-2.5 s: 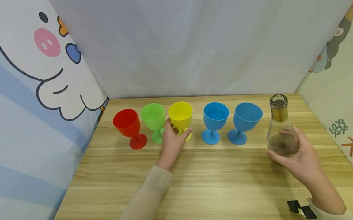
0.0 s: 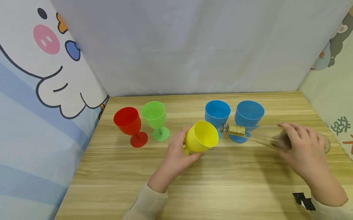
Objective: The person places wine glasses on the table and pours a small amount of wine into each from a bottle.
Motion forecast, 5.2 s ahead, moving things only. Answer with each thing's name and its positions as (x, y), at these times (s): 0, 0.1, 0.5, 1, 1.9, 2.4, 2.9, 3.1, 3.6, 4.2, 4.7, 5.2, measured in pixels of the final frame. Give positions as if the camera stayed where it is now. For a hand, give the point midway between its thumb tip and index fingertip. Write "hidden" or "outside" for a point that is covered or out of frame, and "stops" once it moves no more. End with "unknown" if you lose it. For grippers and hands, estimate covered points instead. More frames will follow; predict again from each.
glass wine bottle: (276, 139) (276, 139) (277, 138) (278, 136) (280, 134) (281, 133) (281, 132) (281, 132) (281, 132) (280, 132) (278, 133) (275, 135)
right hand: (271, 136) (272, 137) (274, 136) (276, 136) (277, 134) (277, 133) (277, 131) (277, 131) (277, 131) (276, 130) (274, 133) (273, 134)

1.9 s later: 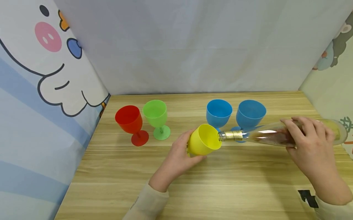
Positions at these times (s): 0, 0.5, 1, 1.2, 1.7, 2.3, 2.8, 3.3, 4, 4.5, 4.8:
yellow plastic wine glass: (203, 141) (204, 141) (204, 141) (204, 141) (204, 141) (205, 141) (204, 141) (203, 138) (194, 126) (191, 119) (191, 116)
left hand: (198, 141) (199, 142) (199, 142) (199, 141) (199, 142) (199, 142) (199, 141) (198, 140) (190, 126) (188, 119) (188, 116)
right hand: (279, 133) (279, 133) (278, 131) (279, 131) (279, 131) (278, 130) (276, 133) (274, 134) (272, 136) stops

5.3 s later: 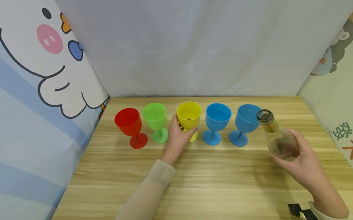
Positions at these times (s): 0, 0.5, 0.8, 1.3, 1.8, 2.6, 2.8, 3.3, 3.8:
green plastic wine glass: (156, 120) (156, 120) (156, 120) (156, 120) (156, 120) (156, 120) (156, 120) (164, 127) (178, 134)
left hand: (187, 118) (183, 125) (180, 129) (170, 133) (158, 132) (158, 121) (158, 120) (163, 128) (175, 136)

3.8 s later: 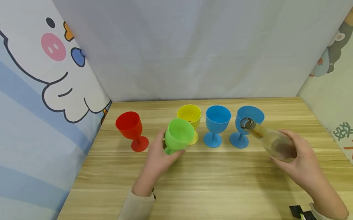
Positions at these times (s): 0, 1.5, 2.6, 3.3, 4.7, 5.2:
green plastic wine glass: (178, 136) (197, 147) stops
left hand: (176, 138) (192, 147) stops
right hand: (267, 144) (272, 141) (272, 132) (275, 133) (272, 136) (268, 140)

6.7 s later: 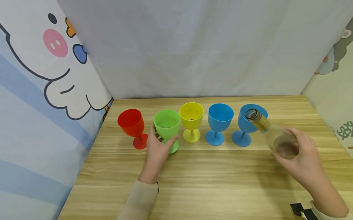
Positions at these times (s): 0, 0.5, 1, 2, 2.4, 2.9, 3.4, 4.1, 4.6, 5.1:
red plastic wine glass: (133, 125) (133, 125) (133, 125) (133, 125) (133, 125) (133, 125) (133, 126) (138, 132) (153, 137) (173, 142)
left hand: (166, 126) (166, 122) (167, 121) (161, 131) (157, 134) (144, 139) (133, 128) (140, 130) (154, 137) (171, 141)

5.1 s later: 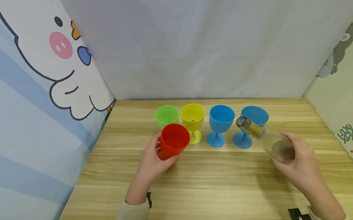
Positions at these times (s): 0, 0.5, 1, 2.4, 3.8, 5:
glass wine bottle: (274, 144) (266, 145) (272, 146) (282, 141) (283, 139) (279, 138)
red plastic wine glass: (173, 142) (191, 145) (199, 147) (201, 149) (201, 148) (180, 139)
left hand: (172, 142) (188, 145) (195, 146) (196, 149) (197, 148) (178, 139)
right hand: (267, 145) (265, 146) (267, 143) (278, 136) (279, 135) (273, 140)

